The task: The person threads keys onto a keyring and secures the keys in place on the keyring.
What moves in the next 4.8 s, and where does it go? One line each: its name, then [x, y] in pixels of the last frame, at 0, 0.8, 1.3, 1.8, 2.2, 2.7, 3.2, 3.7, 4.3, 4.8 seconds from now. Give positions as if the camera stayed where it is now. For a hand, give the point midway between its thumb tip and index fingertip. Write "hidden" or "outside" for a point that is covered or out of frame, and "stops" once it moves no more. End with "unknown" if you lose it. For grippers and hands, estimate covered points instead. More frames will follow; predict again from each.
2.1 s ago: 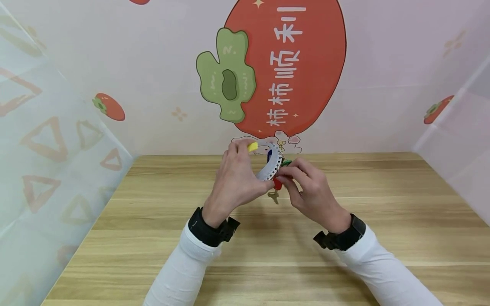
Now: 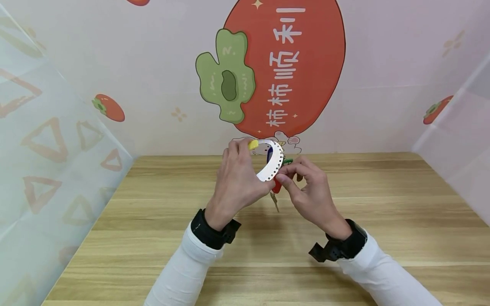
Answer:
metal keyring plate with yellow grip and tagged keys: [268, 165] [268, 165] [269, 165] [269, 165] [264, 165] [260, 169] [263, 172] [276, 181] [280, 166] [282, 155]
left hand: [259, 160] [261, 161] [261, 160] [261, 160] [256, 161] [252, 165] [256, 170] [269, 178] [259, 153] [267, 168]
right hand: [275, 179] [276, 177] [276, 177] [277, 176] [274, 177] [282, 179] [290, 166] [287, 169] [296, 163] [305, 157]

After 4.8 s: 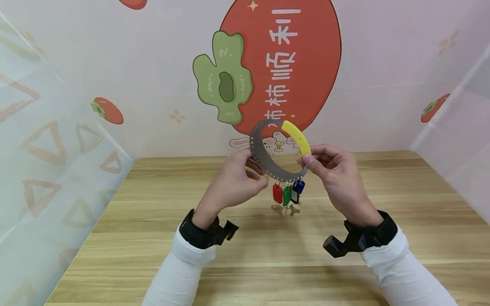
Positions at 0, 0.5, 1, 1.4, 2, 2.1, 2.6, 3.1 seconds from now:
metal keyring plate with yellow grip and tagged keys: [279, 156] [279, 158] [276, 177] [274, 182] [271, 177] [271, 177] [271, 177] hidden
left hand: [265, 169] [262, 164] [259, 179] [258, 181] [255, 175] [255, 175] [260, 179] unknown
right hand: [302, 157] [301, 160] [292, 182] [288, 184] [285, 175] stops

